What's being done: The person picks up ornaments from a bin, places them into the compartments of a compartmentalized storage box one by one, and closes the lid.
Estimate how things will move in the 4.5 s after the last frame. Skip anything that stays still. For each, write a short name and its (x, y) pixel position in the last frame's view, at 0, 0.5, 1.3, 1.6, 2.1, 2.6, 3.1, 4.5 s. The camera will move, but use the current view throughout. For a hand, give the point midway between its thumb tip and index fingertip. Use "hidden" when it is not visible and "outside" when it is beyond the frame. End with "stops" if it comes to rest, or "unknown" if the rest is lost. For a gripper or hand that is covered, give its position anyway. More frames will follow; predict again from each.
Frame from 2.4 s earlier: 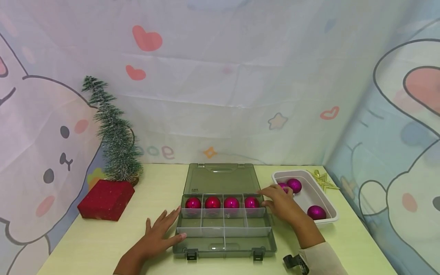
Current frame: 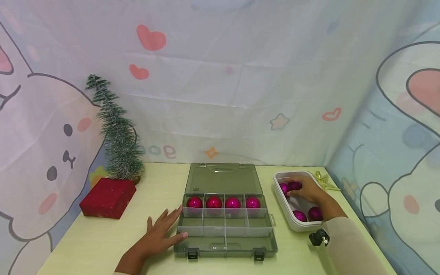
magenta ball ornament: (285, 189) (286, 189) (290, 183) (291, 180) (292, 179) (284, 172) (267, 180) (221, 193)
right hand: (278, 185) (278, 186) (286, 178) (289, 174) (287, 174) (279, 170) (263, 174) (220, 189)

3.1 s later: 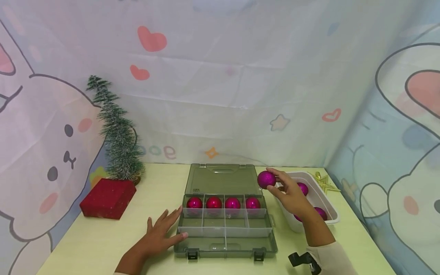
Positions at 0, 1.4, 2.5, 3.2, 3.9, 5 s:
magenta ball ornament: (267, 180) (221, 193) (194, 212) (193, 215) (192, 216) (192, 220)
right hand: (263, 175) (220, 190) (195, 207) (194, 210) (193, 210) (193, 213)

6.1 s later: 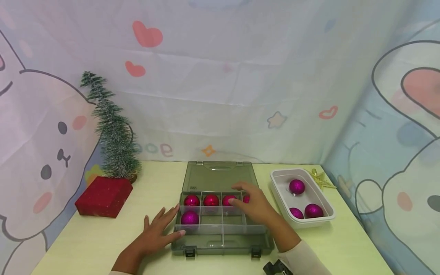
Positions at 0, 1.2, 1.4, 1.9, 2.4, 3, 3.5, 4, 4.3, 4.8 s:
right hand: (228, 191) (279, 175) (283, 174) (287, 175) (285, 180) (286, 185) (287, 186) (287, 184) (289, 180) (288, 176)

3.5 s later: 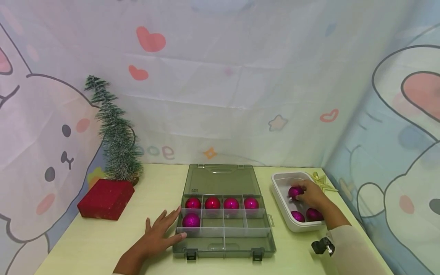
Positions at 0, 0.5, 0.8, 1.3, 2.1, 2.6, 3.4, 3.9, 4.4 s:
magenta ball ornament: (296, 193) (296, 190) (298, 187) (295, 185) (266, 188) (248, 194) (228, 201) (218, 211) (215, 215)
right hand: (289, 189) (288, 186) (290, 182) (289, 179) (262, 184) (243, 190) (222, 197) (214, 206) (212, 210)

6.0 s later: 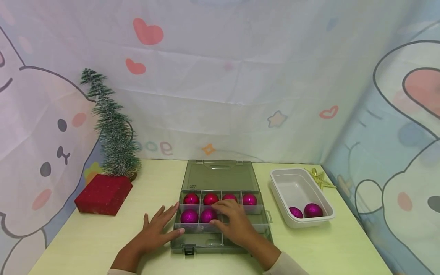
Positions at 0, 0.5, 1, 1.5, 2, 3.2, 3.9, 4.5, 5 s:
magenta ball ornament: (296, 212) (296, 212) (296, 212) (296, 212) (296, 212) (296, 212) (296, 209) (300, 196) (291, 190)
right hand: (210, 209) (218, 206) (242, 197) (270, 190) (286, 192) (288, 205) (289, 203) (293, 192) (287, 187)

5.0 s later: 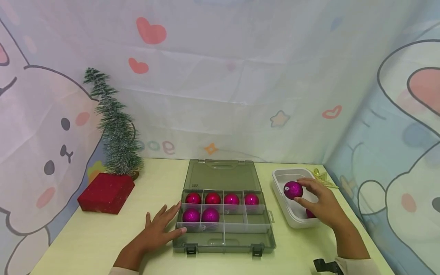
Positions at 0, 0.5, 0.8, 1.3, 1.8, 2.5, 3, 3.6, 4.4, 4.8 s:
magenta ball ornament: (293, 190) (271, 194) (255, 200) (243, 203) (241, 205) (237, 211) (237, 213) (236, 214) stops
right hand: (289, 187) (267, 192) (252, 197) (242, 200) (238, 201) (237, 205) (235, 207) (235, 207) (235, 207) (238, 205)

